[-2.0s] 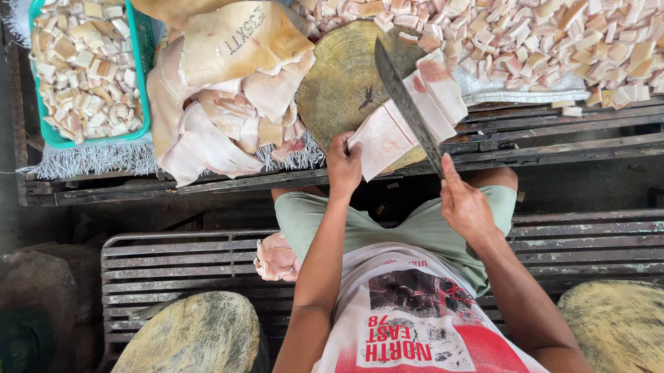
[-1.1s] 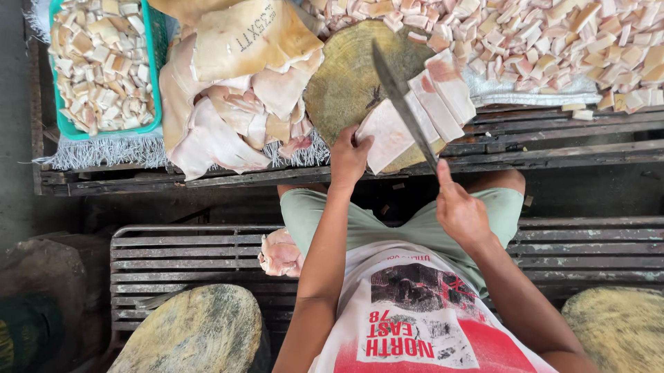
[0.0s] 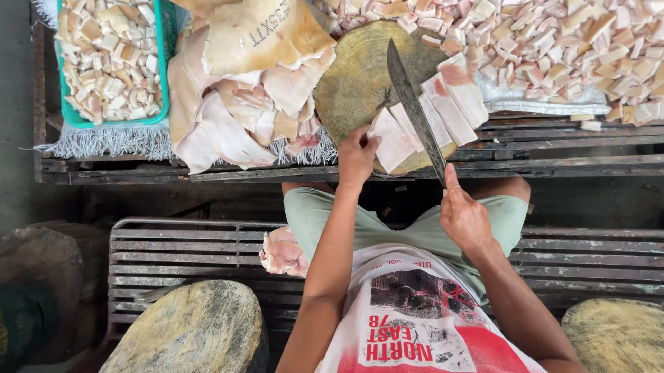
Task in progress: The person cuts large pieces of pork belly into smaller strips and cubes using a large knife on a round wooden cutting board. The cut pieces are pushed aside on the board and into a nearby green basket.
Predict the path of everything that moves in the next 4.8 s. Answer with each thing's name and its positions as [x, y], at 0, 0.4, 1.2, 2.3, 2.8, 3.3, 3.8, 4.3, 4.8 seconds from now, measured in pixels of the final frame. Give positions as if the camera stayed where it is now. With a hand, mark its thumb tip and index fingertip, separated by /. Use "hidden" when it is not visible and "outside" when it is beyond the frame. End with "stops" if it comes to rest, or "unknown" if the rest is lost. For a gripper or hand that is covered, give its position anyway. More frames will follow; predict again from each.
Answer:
large machete-like knife: [417, 116] [401, 124] [387, 122] [477, 124] [483, 120] [443, 129] [440, 123] [399, 139] [398, 112]
flat pink pork belly slab: [420, 119] [414, 118] [434, 114] [427, 119] [423, 112] [407, 113] [403, 114] [370, 115] [328, 87]
left hand: [376, 138]/[367, 127] [362, 144]/[352, 134] [391, 149]/[385, 140] [393, 142]/[384, 143] [386, 129]/[380, 132] [382, 122]/[373, 122] [397, 123]/[363, 118] [389, 118]/[344, 111] [335, 76]/[293, 56]
right hand: [444, 197]/[450, 164] [443, 199]/[445, 167] [423, 185]/[423, 151] [484, 195]/[499, 162] [498, 192]/[504, 162] [470, 200]/[473, 169] [465, 195]/[471, 163] [433, 201]/[434, 170] [422, 167]/[427, 137]

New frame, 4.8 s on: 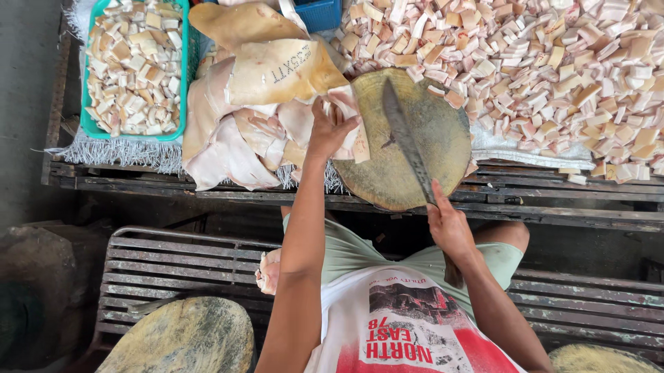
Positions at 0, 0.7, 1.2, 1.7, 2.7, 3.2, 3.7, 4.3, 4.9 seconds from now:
large machete-like knife: [412, 153] [456, 169] [478, 173] [486, 175] [477, 170] [474, 179] [469, 182] [467, 180] [497, 166]
short narrow pork strip: hidden [379, 153] [419, 160] [448, 179] [443, 182] [441, 188] [440, 186] [437, 186] hidden
short wide pork strip: hidden [396, 116] [407, 128] [414, 136] [414, 136] [414, 136] [414, 136] [414, 136] [414, 129]
left hand: [356, 115]/[318, 93] [399, 125]/[390, 113] [409, 167]/[406, 147] [438, 186]/[441, 169] [423, 197]/[424, 174] [429, 197]/[429, 177] [434, 192]/[433, 173] [417, 177]/[412, 161] [419, 145]/[406, 118]
right hand: [431, 207]/[438, 180] [461, 216]/[475, 190] [481, 226]/[496, 199] [489, 238]/[505, 209] [497, 249]/[505, 219] [492, 257]/[500, 223] [489, 255]/[497, 225] [490, 259]/[498, 227] [509, 237]/[518, 208]

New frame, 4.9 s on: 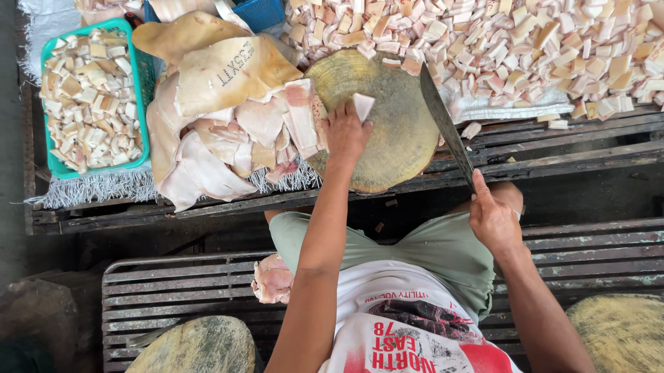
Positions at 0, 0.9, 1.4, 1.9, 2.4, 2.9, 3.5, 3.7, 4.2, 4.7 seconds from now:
large machete-like knife: [449, 131] [473, 126] [470, 121] [457, 129] [438, 136] [405, 149] [444, 121] [441, 120] [437, 142] [485, 126]
short wide pork strip: [359, 110] [395, 156] [391, 155] [391, 161] [388, 163] [379, 167] hidden hidden hidden hidden
long pork strip with tan rind: [321, 120] [321, 120] [321, 120] [321, 120] [321, 120] [321, 120] [323, 117] [323, 113] [398, 146] [393, 158]
left hand: [370, 125]/[351, 99] [382, 178]/[377, 162] [381, 177]/[377, 162] [384, 178]/[379, 166] [388, 177]/[382, 166] [366, 170]/[362, 160] [340, 138]/[314, 116] [337, 138]/[314, 104] [373, 176]/[383, 163] [362, 185]/[368, 171]
right hand: [474, 201]/[477, 170] [478, 211]/[498, 189] [483, 209]/[499, 182] [478, 215]/[490, 188] [470, 221]/[478, 193] [445, 223]/[445, 191] [469, 191]/[472, 161] [471, 191]/[472, 161] [464, 213]/[469, 182] [484, 214]/[502, 188]

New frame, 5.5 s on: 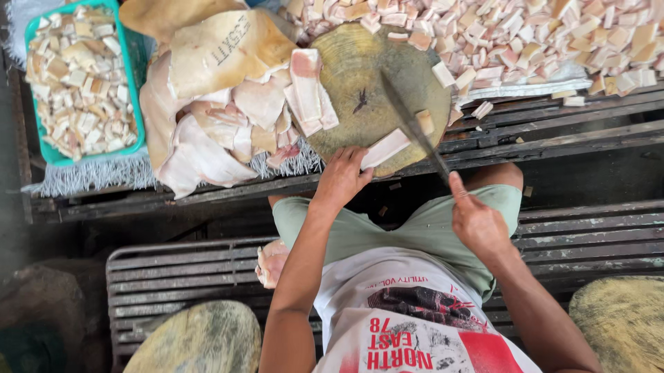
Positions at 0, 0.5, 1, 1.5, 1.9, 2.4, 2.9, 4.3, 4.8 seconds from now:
large machete-like knife: [416, 128] [408, 127] [404, 130] [394, 138] [381, 145] [378, 172] [461, 95] [442, 104] [480, 119]
long pork strip with red patch: [307, 87] [307, 87] [307, 87] [307, 87] [307, 87] [291, 88] [307, 73] [383, 133] [411, 112]
left hand: [370, 165]/[366, 147] [371, 162]/[366, 144] [376, 160]/[370, 141] [381, 156]/[373, 139] [366, 155]/[351, 138] [309, 124]/[297, 108] [320, 99]/[286, 72] [420, 147]/[414, 117] [426, 105]/[421, 101]
right hand: [457, 202]/[455, 167] [450, 203]/[448, 168] [447, 208]/[443, 173] [441, 209]/[435, 175] [436, 215]/[429, 184] [443, 233]/[430, 200] [481, 170]/[487, 139] [468, 188]/[474, 154] [484, 183]/[498, 152]

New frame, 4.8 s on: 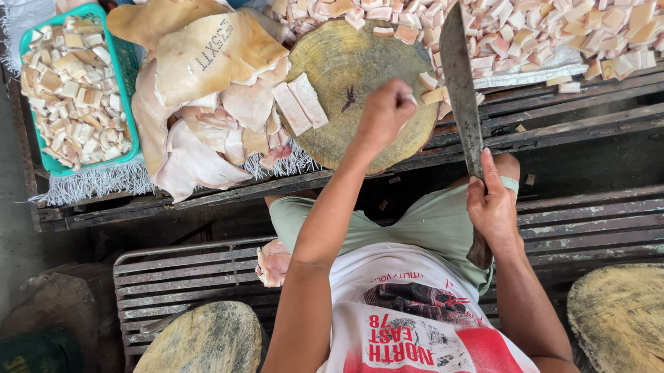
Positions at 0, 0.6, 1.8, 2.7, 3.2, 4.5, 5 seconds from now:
large machete-like knife: [467, 116] [366, 129] [349, 148] [368, 155] [306, 142] [420, 115] [435, 96]
long pork strip with red patch: [394, 112] [367, 123] [350, 131] [352, 128] [352, 128] [383, 121] [379, 137]
left hand: [412, 104]/[407, 99] [328, 123]/[324, 119] [317, 142]/[308, 140] [304, 156]/[298, 156] [254, 147]/[252, 143] [368, 133]/[378, 118] [365, 165]/[366, 135]
right hand: [473, 181]/[486, 150] [426, 197]/[413, 162] [431, 187]/[403, 164] [440, 203]/[420, 176] [349, 192]/[341, 162] [438, 180]/[445, 148] [462, 186]/[472, 156]

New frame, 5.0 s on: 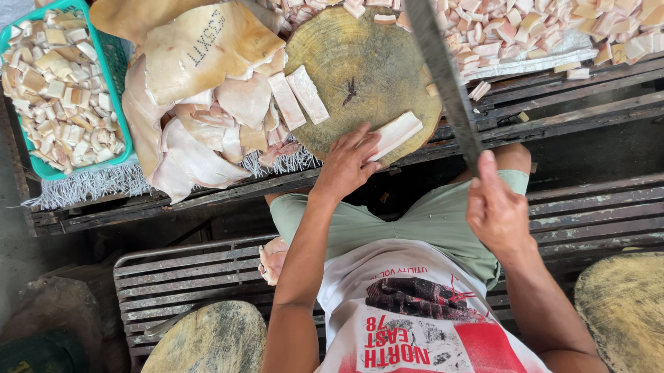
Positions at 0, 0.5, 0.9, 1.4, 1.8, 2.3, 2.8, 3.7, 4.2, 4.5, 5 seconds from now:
large machete-like knife: [451, 93] [442, 100] [408, 119] [402, 124] [388, 127] [385, 128] [389, 122] [400, 125] [448, 86] [448, 95] [440, 106]
long pork strip with red patch: [390, 137] [382, 143] [379, 141] [375, 146] [375, 144] [378, 141] [377, 140] [379, 138] hidden hidden hidden
short pale pork strip: [308, 94] [308, 94] [308, 94] [308, 94] [308, 94] [308, 94] [308, 94] [308, 94] [305, 84] [316, 84] [388, 128]
left hand: [376, 166]/[376, 136] [364, 169]/[359, 140] [361, 167]/[359, 151] [362, 166]/[360, 153] [367, 165]/[364, 153] [372, 161]/[368, 149] [374, 159]/[368, 149] [339, 139]/[333, 131] [337, 104]/[307, 85] [336, 105]/[310, 82] [374, 153]/[378, 122]
right hand: [481, 188]/[493, 156] [477, 190]/[485, 158] [457, 196]/[451, 162] [453, 197]/[447, 161] [447, 207]/[441, 169] [442, 196]/[448, 195] [440, 196]/[436, 168] [454, 214]/[451, 176] [480, 167]/[481, 133] [477, 170]/[481, 138] [470, 184]/[476, 150]

